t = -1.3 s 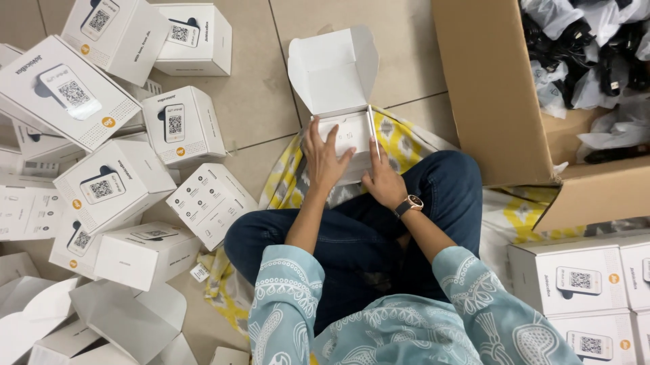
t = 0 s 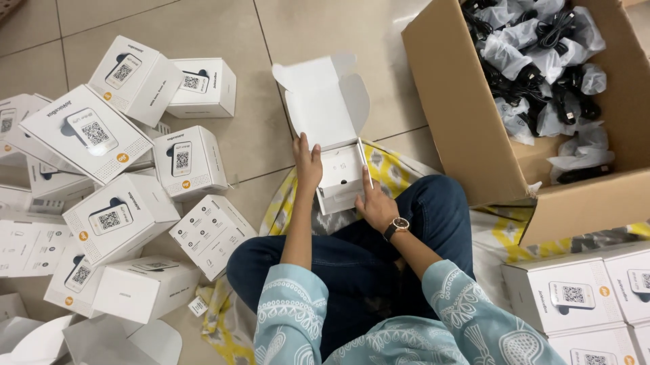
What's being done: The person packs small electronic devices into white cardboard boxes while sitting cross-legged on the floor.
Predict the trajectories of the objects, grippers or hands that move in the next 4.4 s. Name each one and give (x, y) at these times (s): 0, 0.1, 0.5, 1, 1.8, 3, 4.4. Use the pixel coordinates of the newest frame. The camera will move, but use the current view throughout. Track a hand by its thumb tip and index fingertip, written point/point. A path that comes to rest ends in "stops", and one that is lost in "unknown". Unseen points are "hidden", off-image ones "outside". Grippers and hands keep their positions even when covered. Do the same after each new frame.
white cardboard product box: (338, 170) (337, 169) (347, 172) (349, 175) (348, 172) (341, 183) (337, 174)
left hand: (319, 146)/(302, 134) (318, 157)/(303, 142) (331, 192)/(327, 180) (333, 194)/(331, 186) (337, 195)/(332, 182) (333, 187)/(312, 177) (345, 203)/(314, 190)
right hand: (357, 196)/(368, 164) (356, 196)/(368, 163) (371, 183)/(382, 170) (379, 180)/(378, 184) (373, 185)/(376, 187) (357, 190)/(362, 166) (356, 194)/(366, 186)

